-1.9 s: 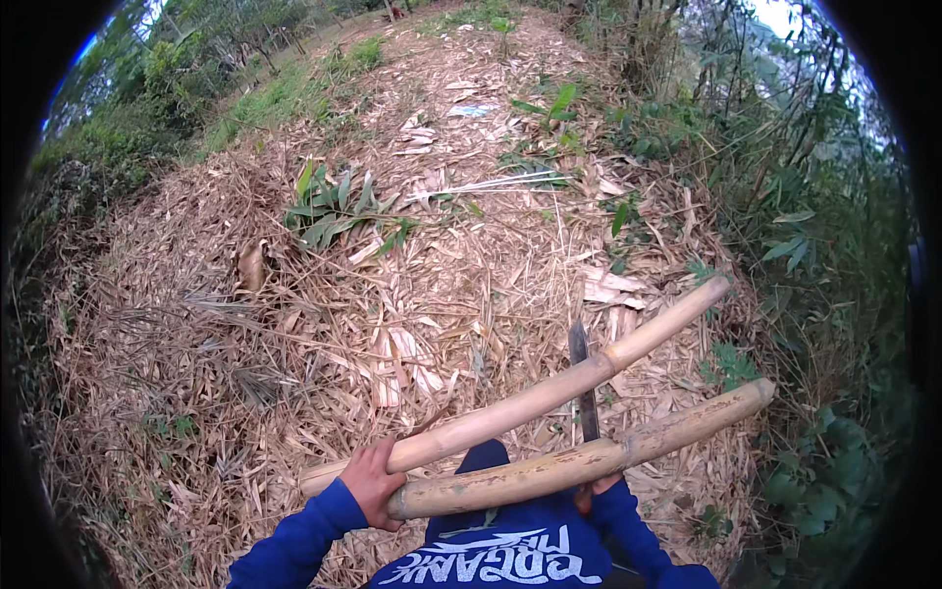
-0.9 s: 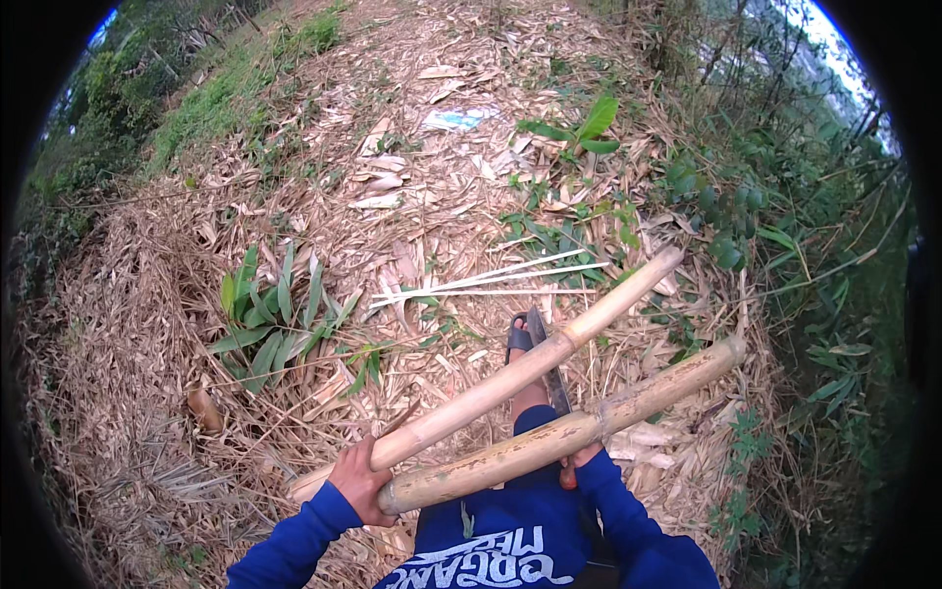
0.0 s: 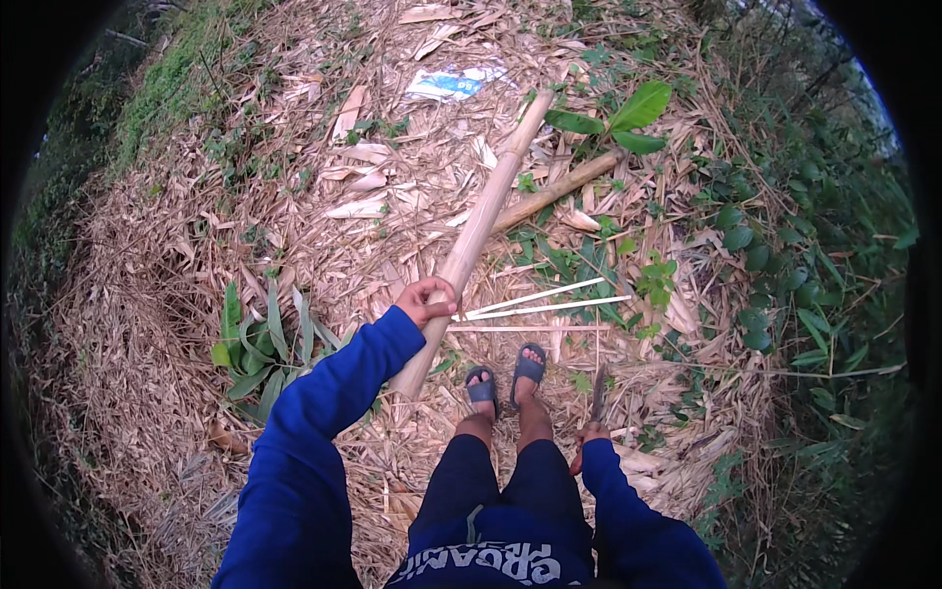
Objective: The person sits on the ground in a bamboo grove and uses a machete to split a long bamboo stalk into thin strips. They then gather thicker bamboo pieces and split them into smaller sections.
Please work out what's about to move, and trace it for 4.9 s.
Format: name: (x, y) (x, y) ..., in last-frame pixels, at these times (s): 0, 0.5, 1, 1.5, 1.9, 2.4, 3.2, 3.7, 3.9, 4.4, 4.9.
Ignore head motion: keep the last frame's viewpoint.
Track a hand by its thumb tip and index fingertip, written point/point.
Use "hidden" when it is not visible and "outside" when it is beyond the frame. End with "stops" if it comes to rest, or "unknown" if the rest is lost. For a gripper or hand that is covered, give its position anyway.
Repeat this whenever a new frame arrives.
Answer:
machete with wooden handle: (598, 406) (599, 366) (572, 282) (537, 270) (835, 264) (589, 261) (588, 220) (582, 214) (613, 189) (567, 222) (551, 239)
smooth pale bamboo pole: (474, 236) (519, 250) (533, 250) (527, 225) (542, 230) (536, 260) (522, 236) (541, 215) (560, 191) (546, 201) (541, 201)
left hand: (452, 306)/(450, 293) (522, 224)/(529, 221) (513, 227)/(537, 235) (530, 256)/(523, 224) (548, 259)/(537, 215) (507, 243)/(498, 200) (520, 149)/(496, 160) (517, 154)/(507, 168) (514, 107)/(499, 131) (504, 168)/(494, 182) (511, 198)/(502, 206)
right hand: (580, 429)/(585, 426) (578, 400)/(582, 406) (538, 376)/(560, 360) (517, 347)/(540, 337) (632, 372)/(678, 345) (575, 350)/(589, 330) (651, 264)/(650, 256) (626, 231)/(623, 225) (669, 222)/(662, 212) (608, 241)/(608, 234) (579, 254)/(579, 248)

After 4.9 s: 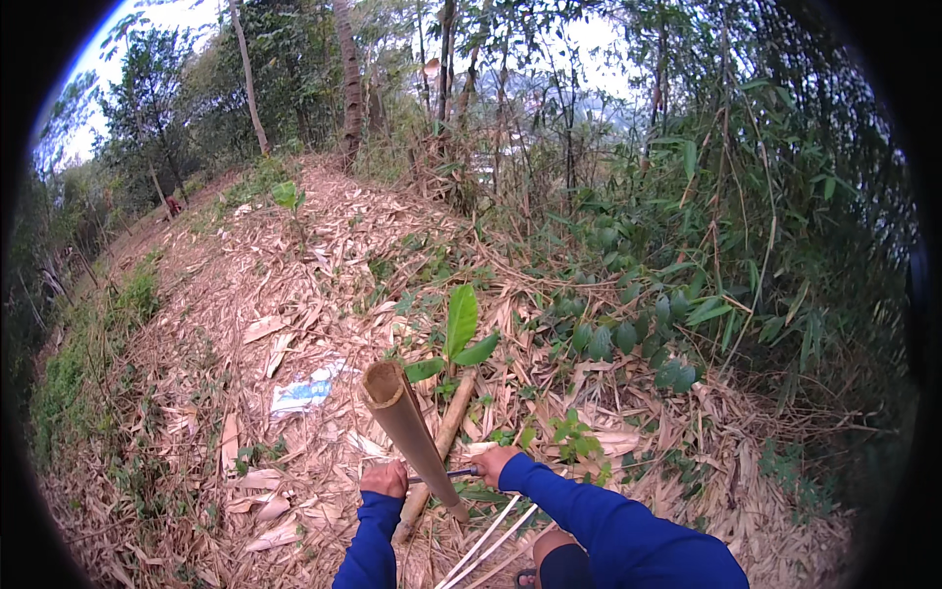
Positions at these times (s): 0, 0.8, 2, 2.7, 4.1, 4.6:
machete with wooden handle: (450, 474) (476, 481) (479, 461) (439, 496) (338, 547) (343, 492)
smooth pale bamboo pole: (419, 449) (448, 436) (458, 439) (408, 454) (325, 558) (331, 479)
thick mottled bamboo pole: (446, 436) (446, 436) (446, 436) (446, 436) (447, 439) (498, 339)
left hand: (392, 461)/(390, 473) (432, 470)/(423, 474) (440, 458)/(428, 463) (425, 523)/(426, 520) (363, 587)/(354, 582) (344, 524)/(337, 512)
right hand: (484, 469)/(480, 465) (500, 497)/(515, 486) (505, 466)/(504, 458) (452, 522)/(458, 512) (440, 439)/(442, 432) (489, 412)/(493, 387)

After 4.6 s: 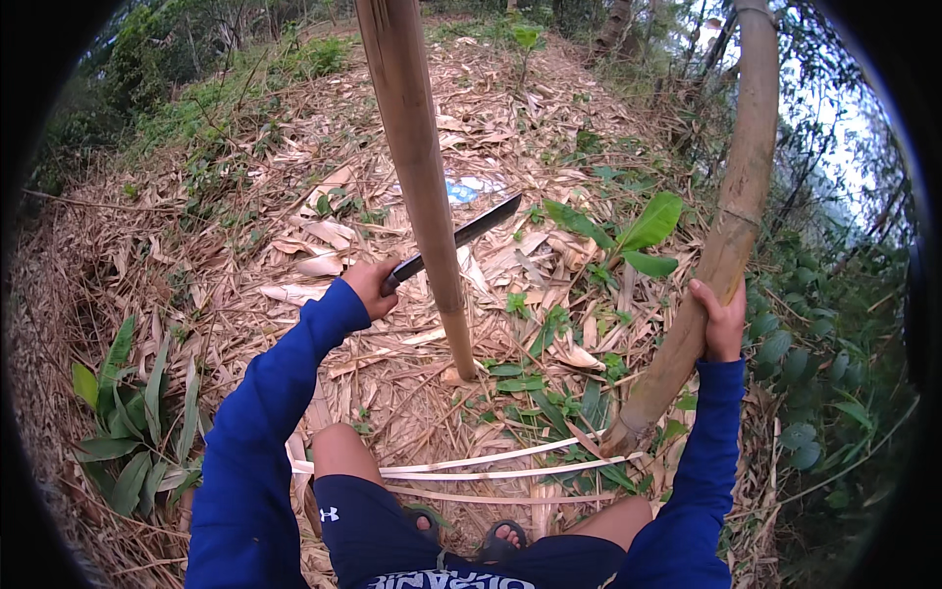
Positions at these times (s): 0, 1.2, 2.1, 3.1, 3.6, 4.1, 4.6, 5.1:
machete with wooden handle: (430, 255) (455, 268) (460, 268) (479, 278) (480, 272) (457, 281) (422, 296) (391, 297)
smooth pale bamboo pole: (430, 228) (482, 226) (491, 235) (519, 244) (514, 252) (487, 254) (433, 259) (388, 268)
thick mottled bamboo pole: (734, 228) (619, 315) (763, 238) (601, 349) (692, 296) (769, 251) (731, 276) (644, 301)
left hand: (394, 294)/(398, 274) (416, 286)/(414, 268) (399, 301)/(407, 287) (423, 294)/(428, 286) (422, 288)/(428, 277) (399, 286)/(405, 281) (360, 303)/(368, 297) (339, 308)/(339, 295)
right hand: (696, 285)/(714, 265) (640, 422)/(655, 350) (714, 343)/(742, 288) (622, 432)/(635, 374) (663, 397)/(684, 347) (708, 347)/(726, 308) (694, 362)/(711, 318) (645, 393)/(661, 336)

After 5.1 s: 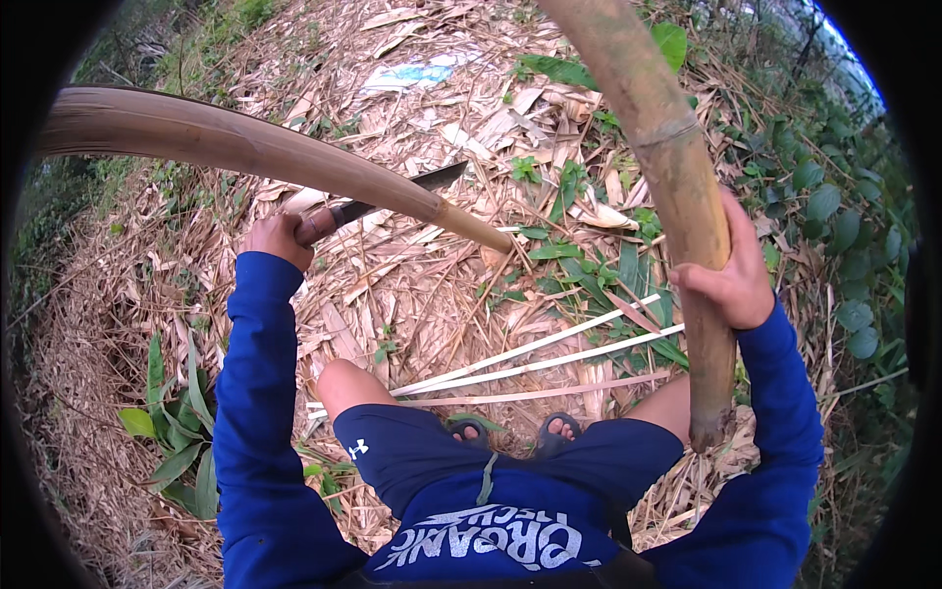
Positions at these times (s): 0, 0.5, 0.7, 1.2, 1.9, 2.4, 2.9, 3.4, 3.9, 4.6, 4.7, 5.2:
machete with wooden handle: (361, 206) (347, 226) (356, 214) (348, 204) (406, 187) (468, 202) (517, 257) (540, 232) (490, 169) (506, 155) (495, 151) (506, 124)
smooth pale bamboo pole: (346, 177) (337, 207) (342, 192) (343, 180) (393, 139) (319, 69) (546, 253) (600, 204) (500, 108) (549, 95) (538, 88) (542, 61)
thick mottled bamboo pole: (667, 140) (601, 220) (761, 110) (673, 203) (592, 186) (594, 207) (594, 207) (594, 207) (594, 207) (606, 196) (619, 200) (891, 213)
left hand: (307, 240)/(303, 227) (289, 256)/(285, 246) (293, 245)/(287, 235) (311, 231)/(282, 218) (373, 213)/(336, 199) (429, 239)/(403, 231) (484, 274)/(463, 270) (490, 268)/(466, 241) (458, 231)/(449, 214) (460, 218)/(454, 210) (452, 211)/(445, 202) (465, 179)/(457, 166)
right hand: (687, 268)/(699, 186) (645, 315)/(642, 246) (733, 179)/(736, 143) (677, 291)/(675, 240) (583, 151)/(593, 123) unknown

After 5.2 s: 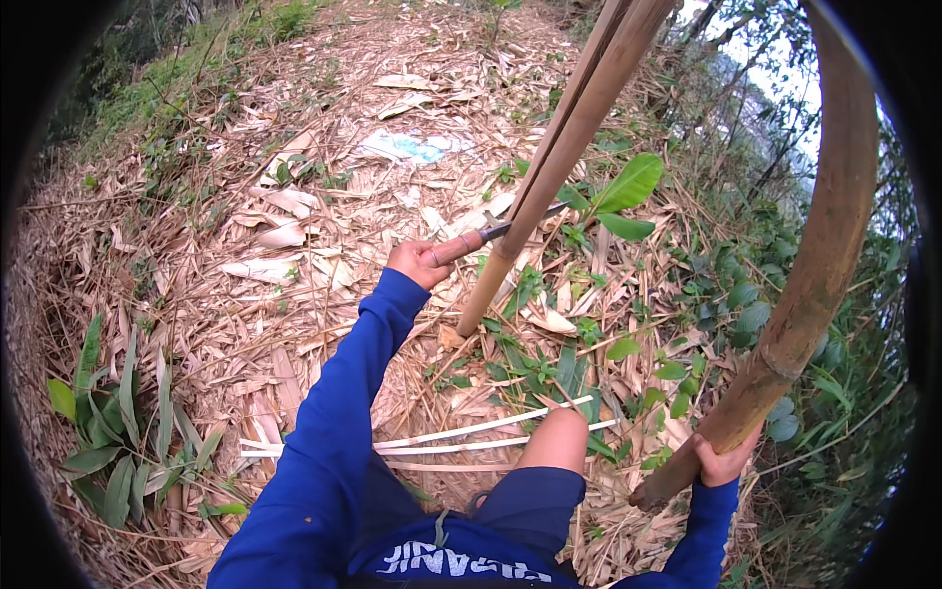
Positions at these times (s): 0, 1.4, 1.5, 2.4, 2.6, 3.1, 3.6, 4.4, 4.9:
machete with wooden handle: (496, 231) (496, 249) (494, 253) (507, 259) (503, 270) (511, 263) (522, 258) (523, 268) (506, 281)
smooth pale bamboo pole: (542, 184) (528, 216) (539, 200) (546, 224) (560, 218) (571, 202) (568, 221) (587, 214) (570, 227)
thick mottled bamboo pole: (802, 324) (625, 307) (569, 339) (796, 272) (571, 335) (586, 327) (664, 300) (575, 308) (553, 321)
left hand: (449, 272)/(443, 257) (441, 291)/(438, 283) (446, 292)/(442, 285) (450, 291)/(456, 285) (457, 299)/(461, 291) (458, 299)/(458, 294) (470, 296)/(464, 293) (480, 308)/(469, 302) (484, 305)/(470, 301)
right hand: (696, 441)/(747, 397) (621, 425)/(648, 366) (605, 435)/(619, 381) (685, 386)/(713, 335) (604, 426)/(618, 373) (615, 421)/(635, 370) (628, 412)/(654, 360) (607, 411)/(626, 361) (599, 414)/(611, 371)

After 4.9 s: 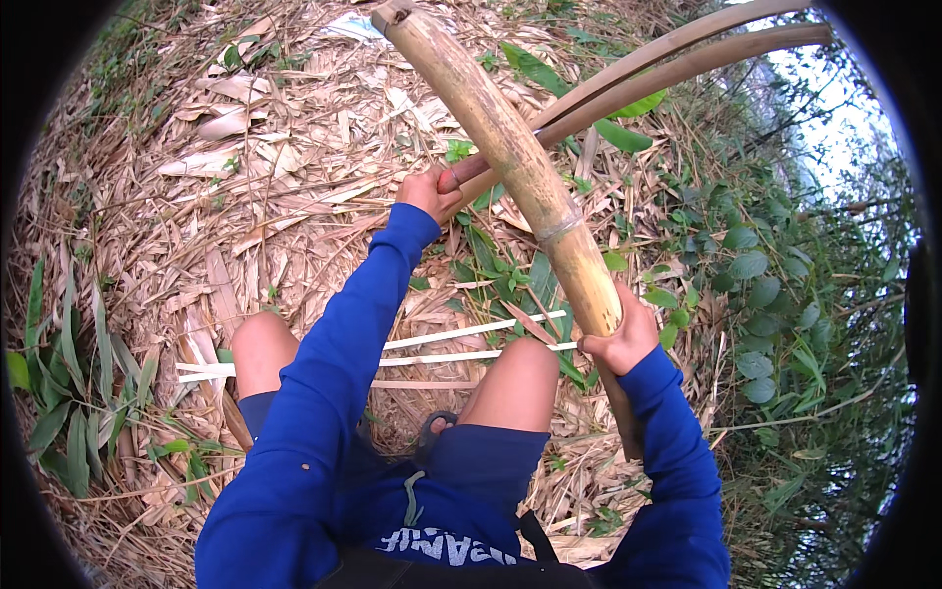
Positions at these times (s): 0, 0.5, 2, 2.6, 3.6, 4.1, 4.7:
machete with wooden handle: (489, 161) (481, 164) (435, 151) stops
smooth pale bamboo pole: (574, 113) (554, 123) outside outside (486, 3) outside hidden
thick mottled bamboo pole: (549, 214) (682, 242) (601, 254) stops
left hand: (457, 191)/(440, 185) (432, 217)/(412, 211) unknown
right hand: (591, 339)/(610, 288) (645, 313)/(671, 300) unknown

